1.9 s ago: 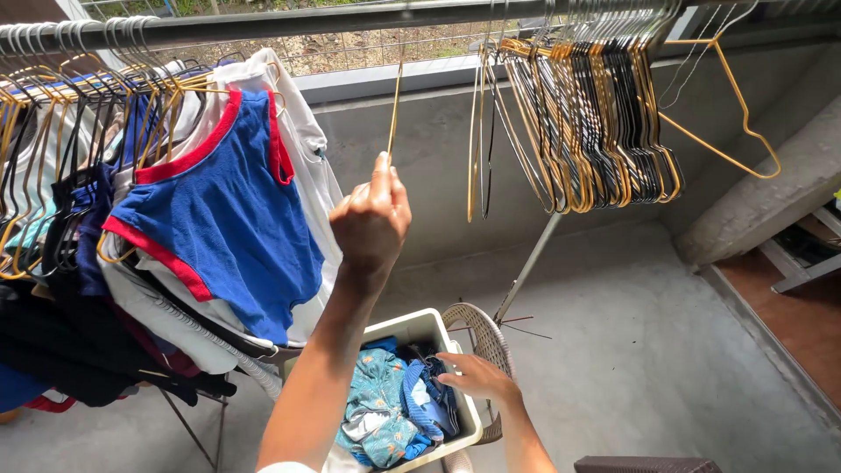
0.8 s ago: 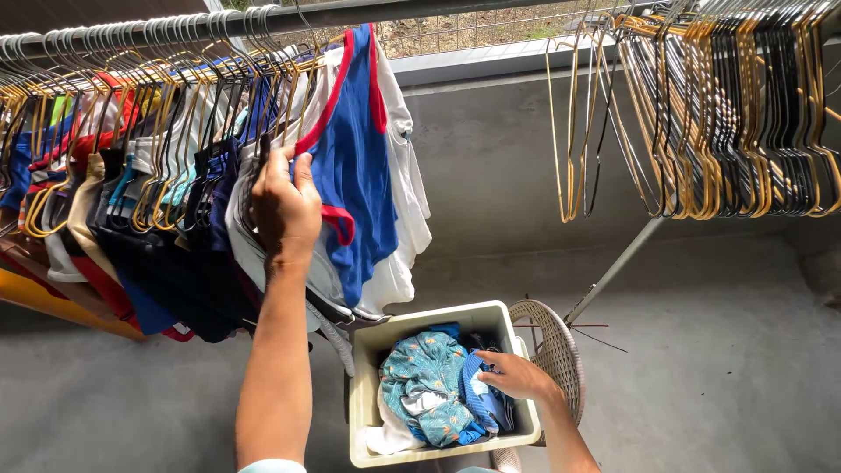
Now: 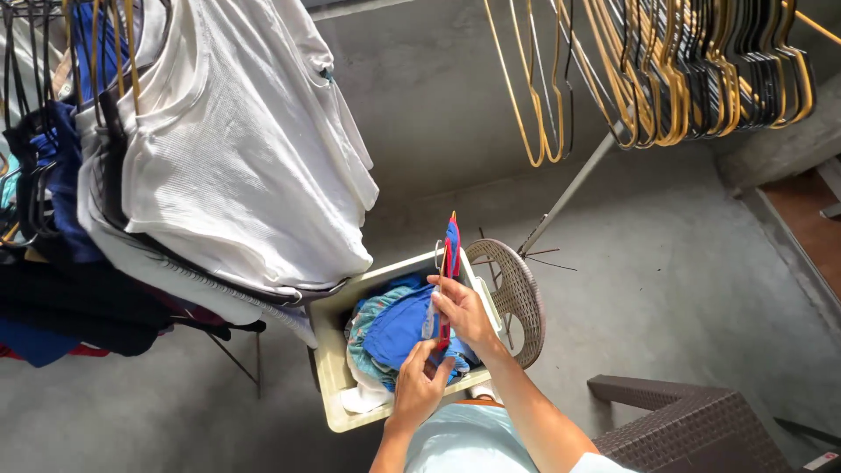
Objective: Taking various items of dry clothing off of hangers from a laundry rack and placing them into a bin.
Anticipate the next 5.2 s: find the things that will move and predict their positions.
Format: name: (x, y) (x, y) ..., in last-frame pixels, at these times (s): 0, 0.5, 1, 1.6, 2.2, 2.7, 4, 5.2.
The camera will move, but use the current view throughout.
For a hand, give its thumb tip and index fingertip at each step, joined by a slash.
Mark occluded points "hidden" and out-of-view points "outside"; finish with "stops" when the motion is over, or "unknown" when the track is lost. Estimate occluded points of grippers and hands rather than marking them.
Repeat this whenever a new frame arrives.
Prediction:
blue tank top with red trim: (414, 315) (431, 336) (440, 354) (449, 303) (457, 307) (317, 340) (411, 368) (411, 368)
gold wire hanger: (443, 282) (426, 316) (416, 315) (441, 247) (462, 258) (457, 399) (542, 120) (567, 46)
white ribbed tank top: (243, 164) (243, 164) (243, 164) (243, 164) (243, 164) (243, 164) (243, 164) (251, 201)
gold wire hanger: (133, 59) (133, 59) (133, 59) (133, 59) (133, 59) (133, 59) (133, 59) (190, 89)
left hand: (443, 355)/(436, 338) (411, 312)/(391, 294) (413, 305)/(411, 295) (469, 360)/(455, 327) (446, 382)/(447, 378) (329, 340)/(323, 335) (216, 161)/(154, 127) (247, 174)/(246, 168)
right hand: (433, 295)/(428, 280) (436, 322)/(424, 330) (426, 319)/(433, 331) (456, 280)/(447, 285) (474, 269)/(467, 286) (437, 365)/(445, 375) (636, 213)/(619, 181) (544, 261)/(567, 241)

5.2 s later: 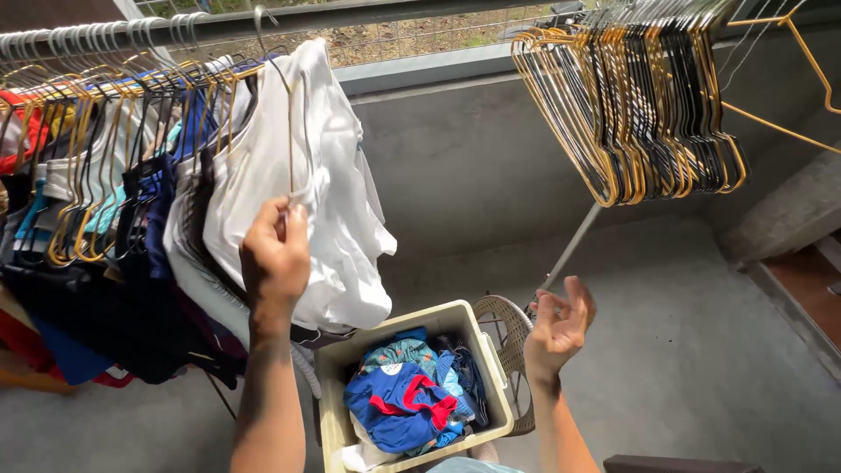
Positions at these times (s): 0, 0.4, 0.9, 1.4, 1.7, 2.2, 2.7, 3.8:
white ribbed tank top: (315, 217) (422, 317) (413, 315) (397, 345) (325, 359) (368, 351) (405, 348) (391, 383)
gold wire hanger: (292, 138) (447, 320) (435, 312) (507, 381) (528, 389) (499, 364) (518, 364) (436, 219)
left hand: (298, 208)/(297, 203) (434, 403)/(433, 388) (424, 410)/(417, 399) (386, 397)/(369, 394) (298, 396)/(298, 404) (332, 390)/(338, 361) (379, 363)/(386, 350) (451, 317)/(451, 296)
right hand: (546, 296)/(566, 279) (439, 338)/(428, 327) (437, 330)/(429, 329) (481, 348)/(461, 350) (503, 354)/(493, 360) (496, 326)/(485, 327) (498, 331)/(488, 325) (477, 308)/(476, 276)

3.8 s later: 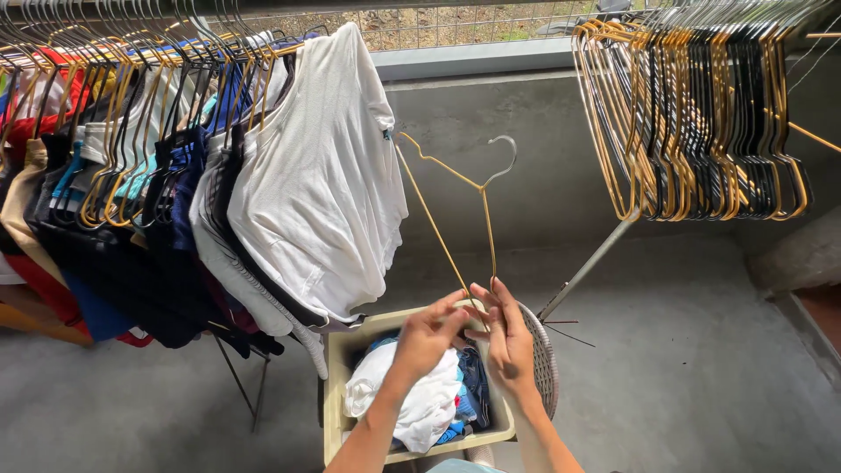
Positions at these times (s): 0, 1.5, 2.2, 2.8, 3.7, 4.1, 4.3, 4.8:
gold wire hanger: (456, 217) (578, 134) stops
white T-shirt with teal print: (322, 184) (322, 184) (441, 303) (435, 347) (366, 357) (358, 391) (378, 395) (392, 390)
gold wire hanger: (268, 85) (268, 85) (470, 339) (470, 352) (529, 423) (521, 377) (492, 380) (466, 357)
left hand: (462, 317)/(464, 296) (308, 183)/(273, 177) (455, 407)/(448, 412) (456, 419)/(444, 414) (316, 386)/(314, 377) (324, 387)/(336, 370) (321, 371)/(336, 357) (452, 384)/(449, 367)
right hand: (491, 310)/(491, 278) (544, 308)/(564, 287) (462, 336)/(470, 308) (476, 334)/(472, 328) (504, 379)/(485, 381) (508, 339)/(496, 332) (495, 347)/(482, 341) (474, 344)/(458, 332)

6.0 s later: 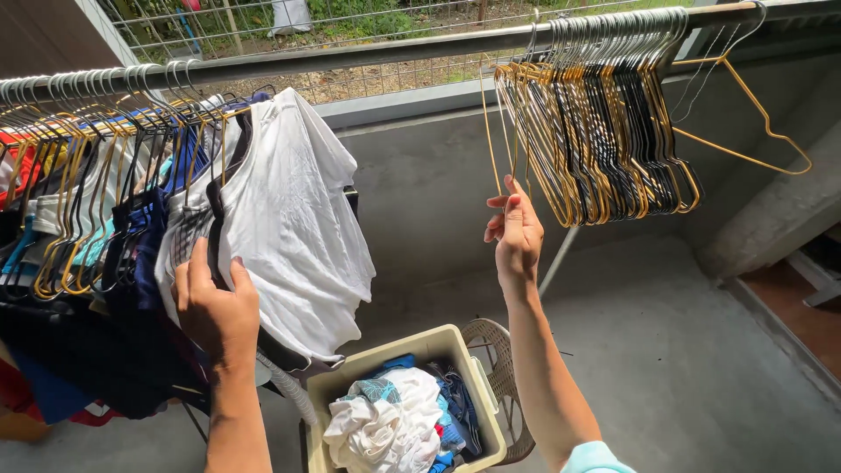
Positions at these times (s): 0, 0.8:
gold wire hanger: (518, 138) (518, 165)
left hand: (237, 263)/(202, 241) (250, 226)/(226, 206)
right hand: (518, 197)/(506, 177) (496, 318)/(504, 297)

